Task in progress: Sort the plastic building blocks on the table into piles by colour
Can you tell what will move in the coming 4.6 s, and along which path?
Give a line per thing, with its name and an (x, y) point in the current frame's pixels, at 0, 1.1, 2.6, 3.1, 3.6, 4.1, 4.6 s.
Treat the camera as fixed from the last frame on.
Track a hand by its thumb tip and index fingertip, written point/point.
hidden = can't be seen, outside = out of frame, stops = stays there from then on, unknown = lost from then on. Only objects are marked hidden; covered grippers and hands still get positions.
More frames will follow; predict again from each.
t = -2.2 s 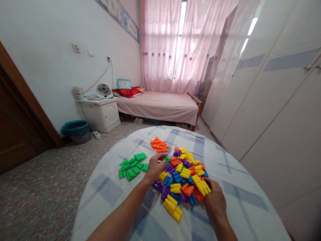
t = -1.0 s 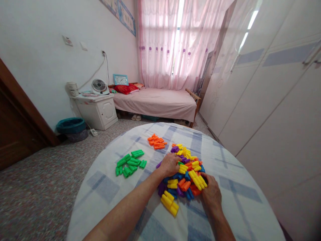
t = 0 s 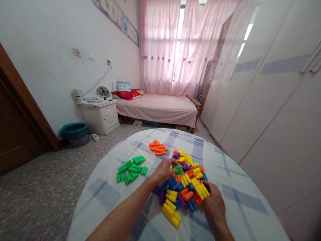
green building block: (178, 170) (144, 170) stops
orange building block: hidden hidden (175, 155) (171, 160) (157, 151) stops
left hand: (177, 170)/(178, 168) (163, 176)/(163, 169) (159, 165)/(163, 165) (155, 163)/(159, 161) (152, 163)/(154, 160) (154, 165)/(156, 161) (156, 164)/(160, 162)
right hand: (202, 189)/(200, 182) (201, 190)/(202, 183) (208, 185)/(209, 180) (172, 156)/(174, 151) (157, 147)/(158, 145) (178, 155)/(176, 153) (178, 158)/(173, 156)

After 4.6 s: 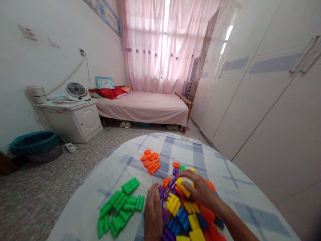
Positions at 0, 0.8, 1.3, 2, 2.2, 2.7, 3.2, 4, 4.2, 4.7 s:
small green building block: (183, 168) (175, 188) (165, 197) (162, 198) (137, 186) hidden hidden hidden hidden hidden
small orange building block: (176, 165) (176, 165) (176, 165) (176, 165) (176, 165) (176, 165) (176, 165) (168, 158) (157, 155) hidden
left hand: (156, 192)/(160, 186) (160, 192)/(164, 185) (168, 198)/(167, 191) (162, 196)/(163, 196) (141, 185)/(141, 185) (129, 177)/(129, 173) (156, 166)/(157, 166) (167, 161)/(168, 159) (157, 157)/(158, 156) (169, 183)/(167, 181)
right hand: (185, 182)/(177, 178) (178, 191)/(174, 177) (223, 194)/(220, 188) (221, 197)/(215, 190) stops

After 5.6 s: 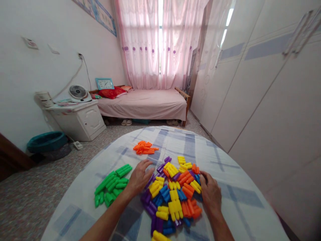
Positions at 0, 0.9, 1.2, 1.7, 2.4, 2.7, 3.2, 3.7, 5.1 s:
blue building block: (197, 178) (197, 178) (199, 180) (195, 189) (201, 206) (209, 226) stops
blue building block: hidden hidden hidden (193, 193) (193, 193) (192, 193) (224, 186) (224, 190) hidden
left hand: (153, 167)/(154, 163) (144, 176)/(151, 175) stops
right hand: (202, 176)/(199, 173) (200, 176)/(196, 171) (198, 180)/(195, 173) (198, 186)/(195, 177) (201, 189)/(199, 183) (193, 197)/(190, 186) (224, 186)/(223, 179) (217, 186)/(215, 179) (218, 185)/(220, 178)

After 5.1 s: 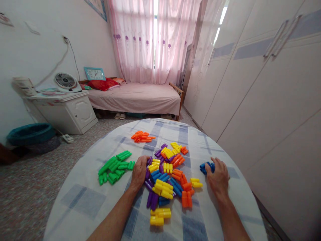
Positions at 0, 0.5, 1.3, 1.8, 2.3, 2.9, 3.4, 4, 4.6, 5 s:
long blue building block: (176, 187) (176, 186) (213, 159) (210, 164) (212, 165) (212, 165) hidden hidden hidden hidden
small blue building block: hidden hidden hidden hidden hidden (177, 169) (211, 161) (206, 163) (209, 159) (209, 159)
right hand: (206, 163)/(209, 158) (179, 192)/(174, 185) (217, 161)/(217, 156) (208, 162)/(209, 158) (176, 177)/(177, 167) (180, 174)/(175, 164) (210, 163)/(214, 158) (202, 164)/(204, 157) (209, 164)/(212, 160) (185, 149)/(185, 144)

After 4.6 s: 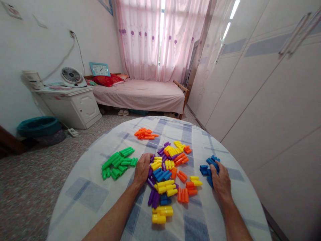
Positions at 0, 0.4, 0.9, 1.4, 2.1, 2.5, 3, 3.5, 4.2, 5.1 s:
yellow three-prong building block: (172, 151) (172, 151) (172, 151) (172, 151) (170, 150) (163, 151) (132, 200) stops
yellow two-prong building block: hidden hidden hidden hidden hidden hidden (156, 165) (156, 165) (125, 191) (122, 195)
pile of green blocks: (117, 164) (117, 164) (117, 164) (117, 164) (117, 164) (117, 164) (117, 164) (117, 164) (117, 164) (126, 154)
left hand: (149, 154)/(154, 157) (148, 154)/(154, 157) (148, 153)/(154, 157) (152, 157)/(154, 154) (171, 159)/(174, 151) (161, 156)/(165, 148) (132, 192)/(137, 190) (154, 170)/(158, 163) (125, 197)/(133, 184) (129, 160)/(121, 145)
right hand: (213, 165)/(216, 161) (189, 149)/(189, 143) (175, 151)/(174, 149) (197, 160)/(193, 155) (219, 162)/(217, 159) (218, 162)/(217, 159) (217, 162)/(216, 159) (217, 163)/(216, 159) stops

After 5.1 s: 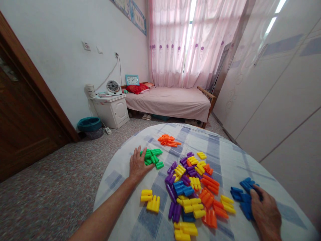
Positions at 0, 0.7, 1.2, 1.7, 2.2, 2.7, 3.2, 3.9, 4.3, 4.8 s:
yellow three-prong building block: (153, 204) (153, 204) (153, 204) (153, 204) (153, 204) (153, 204) (153, 204) (153, 204) (155, 203) (150, 197)
yellow building block: (193, 161) (193, 161) (194, 160) (194, 161) (150, 184) (149, 186) (149, 186) (149, 186) (145, 181) (146, 182)
pile of orange blocks: (169, 141) (169, 141) (169, 141) (169, 141) (169, 141) (170, 141) (174, 141) (177, 140) stops
left hand: (153, 163)/(147, 149) (158, 161)/(163, 159) (196, 168)/(197, 164) (193, 163)/(195, 160) (150, 188)/(157, 182) (168, 148)/(165, 137) (176, 148)/(170, 134) (175, 167)/(177, 163) (158, 208)/(163, 192) (189, 214)/(189, 201)

